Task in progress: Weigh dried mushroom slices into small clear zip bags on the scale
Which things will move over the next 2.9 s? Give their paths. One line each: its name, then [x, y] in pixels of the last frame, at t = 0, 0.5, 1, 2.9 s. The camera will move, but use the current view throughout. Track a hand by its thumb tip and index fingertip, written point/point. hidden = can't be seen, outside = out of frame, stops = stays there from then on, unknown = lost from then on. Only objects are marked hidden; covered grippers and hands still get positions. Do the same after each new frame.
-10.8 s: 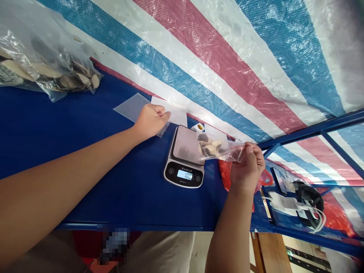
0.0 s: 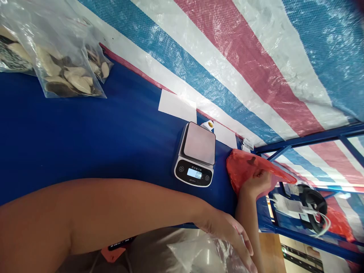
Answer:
clear zip bag for mushroom slices: [202, 254] [201, 253] [213, 255] [221, 250]
left hand: outside/[250, 257] outside/[251, 256] [236, 272]/[251, 249] outside/[254, 239]
right hand: [256, 166]/[252, 166] [252, 167]/[252, 166] [267, 210]/[262, 212] [276, 234]/[258, 228]

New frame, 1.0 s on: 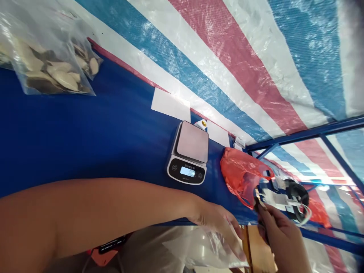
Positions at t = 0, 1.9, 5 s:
clear zip bag for mushroom slices: [205, 249] [212, 244] [204, 146]
left hand: [227, 263]/[241, 241] [242, 270]/[244, 232] [234, 215]/[233, 218]
right hand: [256, 204]/[252, 206] [263, 226]/[247, 221] [313, 211]/[321, 232]

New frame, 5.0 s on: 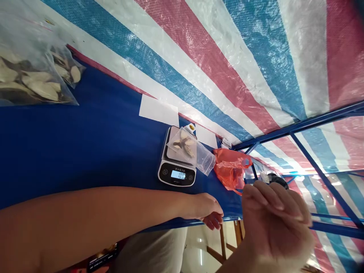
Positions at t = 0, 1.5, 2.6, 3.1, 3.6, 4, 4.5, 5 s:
clear zip bag for mushroom slices: [191, 149] [185, 150] [160, 138] [158, 139] [157, 137] [157, 138] [160, 136] [156, 129]
dried mushroom slice: hidden hidden hidden hidden [169, 158] [172, 152] [177, 142] [183, 132]
left hand: [222, 212]/[221, 215] [224, 252]/[216, 235] [169, 133]/[171, 143] [158, 125]/[166, 134] [151, 125]/[162, 129] [152, 127]/[164, 131] [156, 132]/[167, 136] [144, 123]/[162, 125]
right hand: [279, 198]/[286, 215] [207, 165]/[203, 158] [165, 156]/[174, 144] [166, 158]/[169, 146] [176, 163]/[179, 156] [176, 149]/[176, 145] [176, 146]/[169, 142] [190, 140]/[179, 138]

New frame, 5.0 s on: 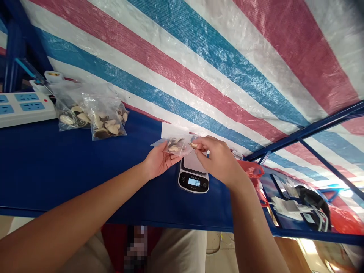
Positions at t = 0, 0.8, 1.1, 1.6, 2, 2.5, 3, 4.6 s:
clear zip bag for mushroom slices: [174, 146] [196, 158] [196, 158] [196, 158] [196, 158] [196, 157] [216, 170] [199, 158]
left hand: [167, 142]/[180, 142] [226, 257]/[211, 252] [225, 234]/[212, 223] [225, 232]/[211, 221] [223, 232]/[210, 221] [224, 231]/[211, 222] [220, 228]/[209, 223] [219, 229]/[212, 224]
right hand: [200, 150]/[192, 149] [234, 199]/[231, 197] [236, 198]/[232, 200] [246, 196]/[238, 198] unknown

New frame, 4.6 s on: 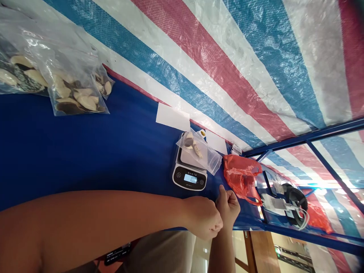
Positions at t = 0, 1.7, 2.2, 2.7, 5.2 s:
clear zip bag of mushroom slices: [75, 86] [67, 86] [237, 208] [233, 221] [225, 190]
clear zip bag for mushroom slices: [198, 151] [73, 26] [94, 57] stops
right hand: [219, 185]/[225, 203] [75, 61]/[69, 62] [240, 210]/[240, 200] [252, 228]/[251, 219] [212, 199]/[211, 196]

